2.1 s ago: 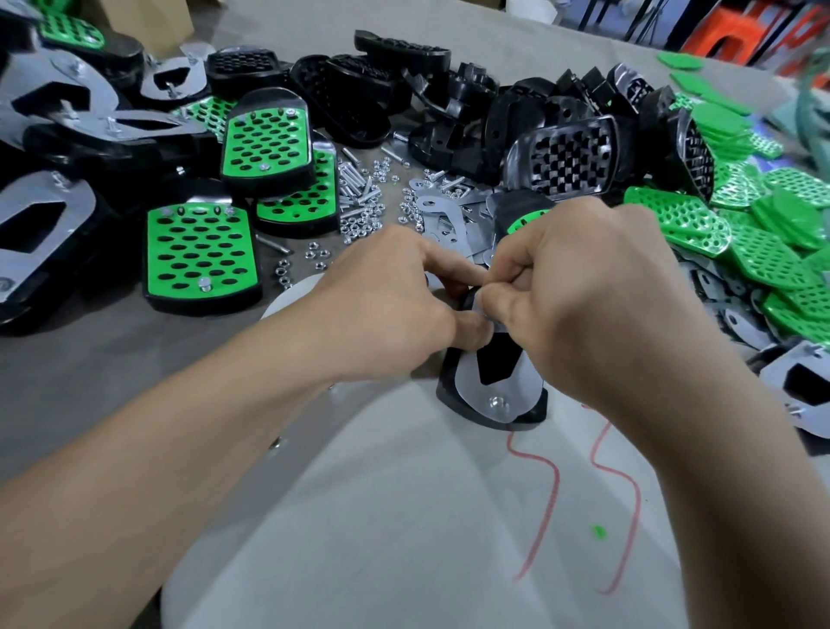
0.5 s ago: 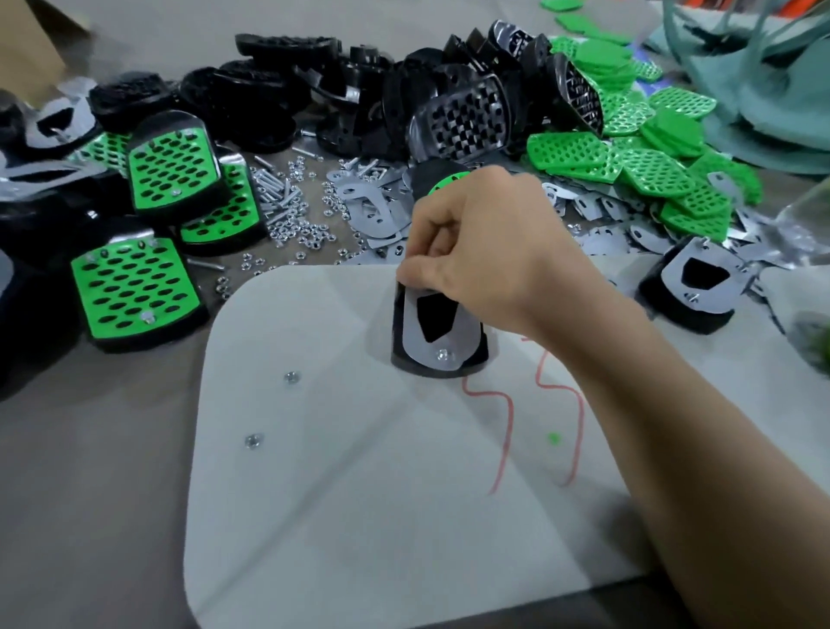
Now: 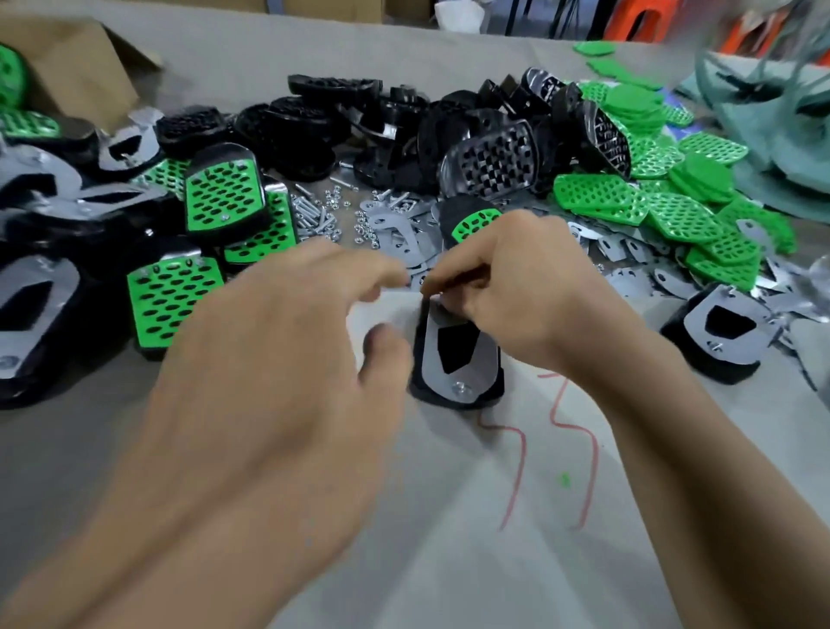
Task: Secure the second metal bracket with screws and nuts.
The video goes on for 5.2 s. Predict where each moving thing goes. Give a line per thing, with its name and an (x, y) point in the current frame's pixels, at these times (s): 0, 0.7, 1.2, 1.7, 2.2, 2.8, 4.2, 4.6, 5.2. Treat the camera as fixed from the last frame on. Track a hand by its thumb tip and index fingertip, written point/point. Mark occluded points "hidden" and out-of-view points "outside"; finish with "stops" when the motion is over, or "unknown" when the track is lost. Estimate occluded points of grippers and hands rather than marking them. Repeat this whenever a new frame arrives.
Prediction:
left hand: (416, 305)/(431, 278) (454, 335)/(471, 286) (456, 335)/(480, 282) (456, 332)/(476, 286) (454, 334)/(477, 283) (454, 331)/(468, 290) (454, 332)/(476, 293) (450, 330)/(466, 300) (452, 333)/(471, 298)
right hand: (454, 289)/(419, 289) (444, 298)/(436, 287) (432, 306)/(440, 294) (440, 303)/(440, 301) (439, 284)/(434, 285) (448, 287)/(443, 299) (436, 308)/(444, 299) (430, 301)/(467, 305) (431, 288)/(478, 309)

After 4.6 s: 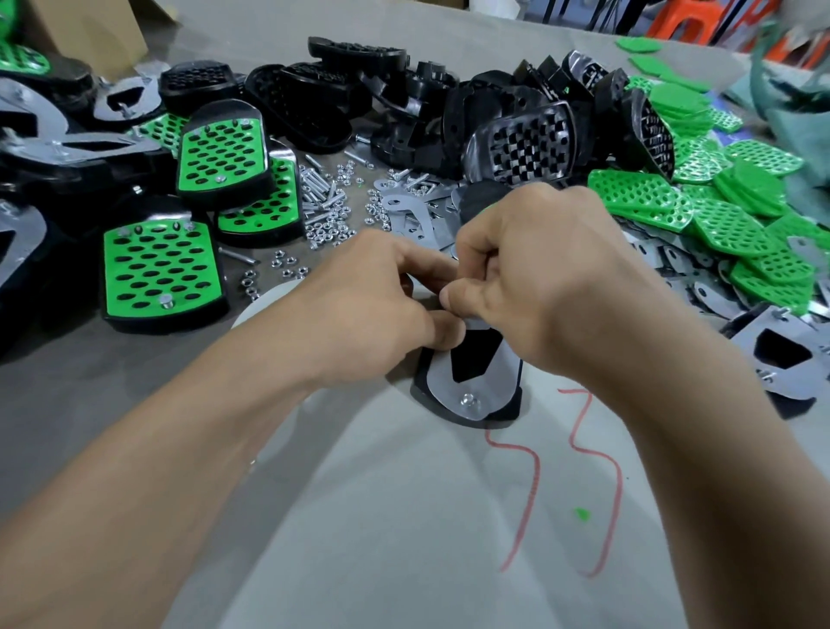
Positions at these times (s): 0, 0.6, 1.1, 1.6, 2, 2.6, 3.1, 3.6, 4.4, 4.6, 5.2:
black pedal with gray metal brackets: (471, 355) (472, 360) (480, 357) (471, 324) (436, 252) (415, 225) (415, 228) (420, 231) (422, 232) (420, 233) (411, 231)
small silver nut: hidden hidden hidden hidden (504, 211) (456, 235) (453, 234) hidden hidden hidden hidden
left hand: (465, 328)/(486, 296) (467, 331)/(493, 293) (478, 329)/(459, 287) (493, 300)/(509, 261) (452, 261)/(433, 148) (440, 254)/(429, 122) (443, 257)/(442, 130) (436, 262)/(429, 147) (439, 260)/(438, 140) (439, 261)/(432, 139) (433, 256)/(419, 136)
right hand: (444, 293)/(488, 301) (448, 278)/(501, 306) (498, 258)/(486, 267) (495, 228)/(477, 224) (496, 226)/(495, 204) (442, 257)/(457, 226) (434, 251)/(451, 231) (438, 243)/(462, 243) (444, 215)/(462, 281) (438, 232)/(461, 276) (431, 244)/(445, 262)

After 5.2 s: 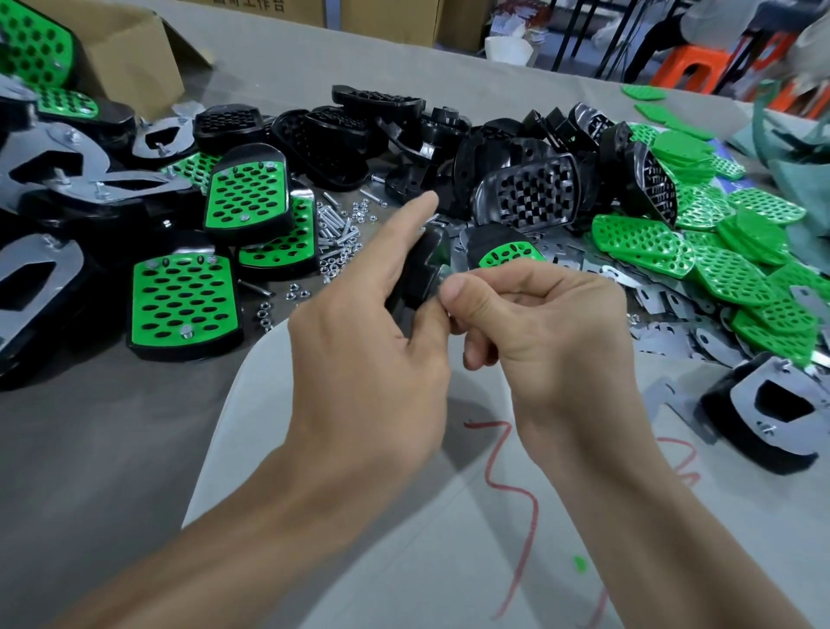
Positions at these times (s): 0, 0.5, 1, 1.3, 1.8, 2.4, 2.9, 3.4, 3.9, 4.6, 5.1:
left hand: (439, 299)/(431, 191) (437, 306)/(436, 194) (433, 298)/(423, 188) (434, 296)/(419, 188) (432, 295)/(418, 188) (430, 294)/(411, 186) (429, 288)/(407, 182) (425, 292)/(412, 192) (431, 292)/(428, 199) (430, 296)/(421, 198) (434, 289)/(421, 196)
right hand: (439, 289)/(451, 306) (459, 252)/(467, 330) (464, 246)/(463, 333) (449, 278)/(461, 299) (451, 282)/(461, 294) (450, 283)/(451, 291) (444, 286)/(451, 281) (442, 271)/(446, 298) (454, 254)/(470, 319) (447, 276)/(468, 306) (439, 262)/(460, 320)

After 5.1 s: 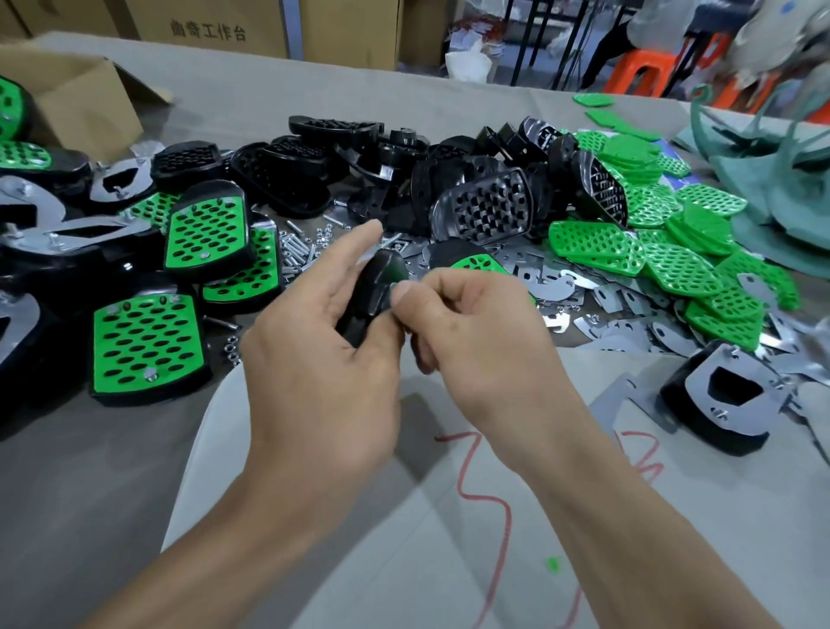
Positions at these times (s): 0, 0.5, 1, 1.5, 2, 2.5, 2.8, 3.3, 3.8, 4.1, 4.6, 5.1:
black pedal with gray metal brackets: (373, 298) (376, 299) (380, 301) (377, 298) (330, 312) (290, 272) (293, 271) (311, 273) (309, 276) (316, 275) (329, 280) (321, 274)
small silver nut: hidden hidden hidden hidden hidden hidden (337, 253) (338, 275) hidden hidden hidden hidden
left hand: (393, 312)/(371, 225) (393, 318)/(377, 221) (397, 324)/(391, 225) (398, 311)/(379, 218) (327, 297)/(298, 233) (308, 280)/(276, 196) (316, 279)/(275, 190) (335, 290)/(303, 197) (327, 287)/(308, 204) (335, 290)/(320, 201) (343, 306)/(323, 206) (339, 301)/(314, 209)
right hand: (394, 286)/(418, 340) (408, 298)/(414, 322) (419, 291)/(417, 336) (394, 280)/(405, 342) (355, 229)/(332, 235) (355, 239)/(323, 254) (345, 268)/(339, 248) (339, 270)/(343, 266) (346, 262)/(345, 280) (356, 264)/(352, 288) (357, 282)/(370, 294) (367, 298)/(380, 306)

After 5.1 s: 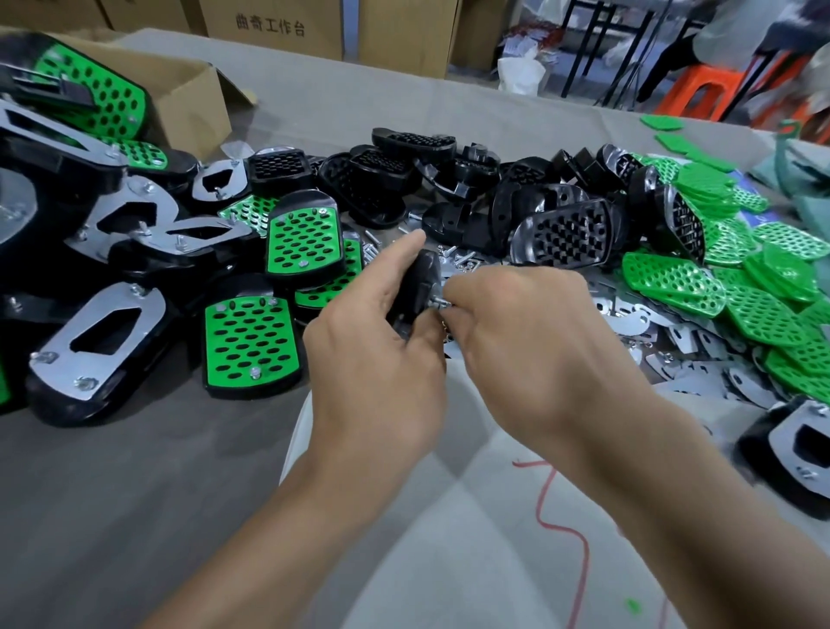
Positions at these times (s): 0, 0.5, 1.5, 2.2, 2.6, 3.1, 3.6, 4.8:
black pedal with gray metal brackets: (416, 294) (431, 300) (475, 334) (484, 357) (479, 365) (492, 351) (507, 366) (511, 345)
small silver nut: hidden hidden hidden hidden hidden (459, 319) (482, 330) hidden
left hand: (429, 322)/(417, 233) (444, 327)/(441, 231) (450, 303)/(449, 247) (467, 321)/(467, 309) (440, 338)/(463, 319) (458, 328)/(468, 289) (470, 338)/(483, 320) (493, 325)/(473, 342)
right hand: (460, 323)/(486, 337) (459, 331)/(481, 363) (463, 325)/(445, 309) (468, 339)/(488, 360) (467, 359)/(461, 353) (477, 368)/(457, 348) (477, 386)/(465, 355) (497, 350)/(516, 369)

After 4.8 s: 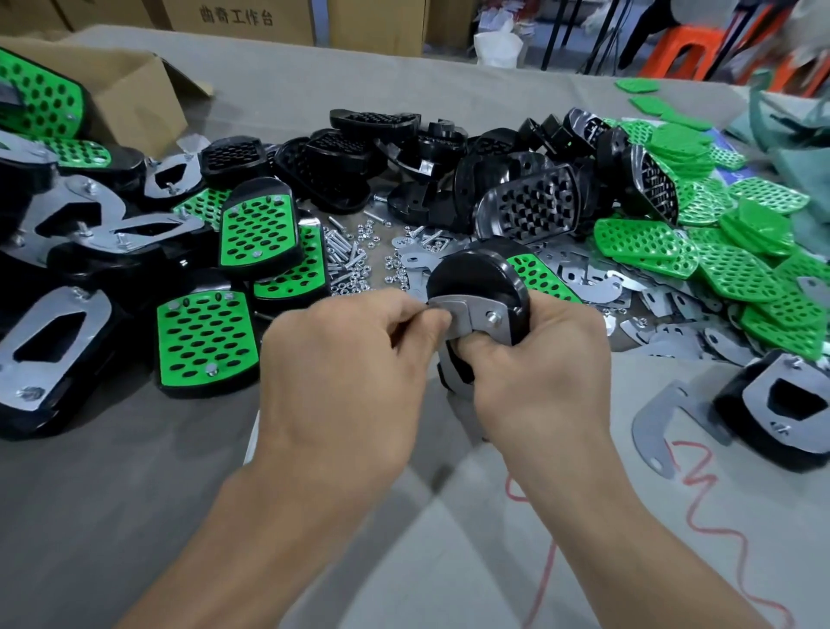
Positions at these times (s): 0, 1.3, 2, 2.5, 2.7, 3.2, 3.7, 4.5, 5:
black pedal with gray metal brackets: (475, 320) (478, 314) (507, 315) (494, 319) (497, 319) (492, 316) (493, 309) (506, 301) (504, 303)
small silver nut: hidden hidden hidden hidden (470, 290) (461, 294) (452, 298) (469, 288) (465, 289)
left hand: (446, 300)/(431, 320) (451, 307)/(441, 256) (389, 264)/(375, 254) (448, 289)/(447, 266) (478, 304)/(467, 266) (480, 289)/(480, 272) (479, 303)/(481, 263) (480, 283)/(497, 256) (465, 290)/(472, 298)
right hand: (461, 327)/(481, 345) (465, 328)/(480, 341) (484, 321)/(493, 325) (474, 326)/(481, 317) (472, 323)/(474, 301) (470, 310)/(478, 294) (478, 320)/(489, 327) (492, 305)/(504, 324) (490, 303)/(515, 329)

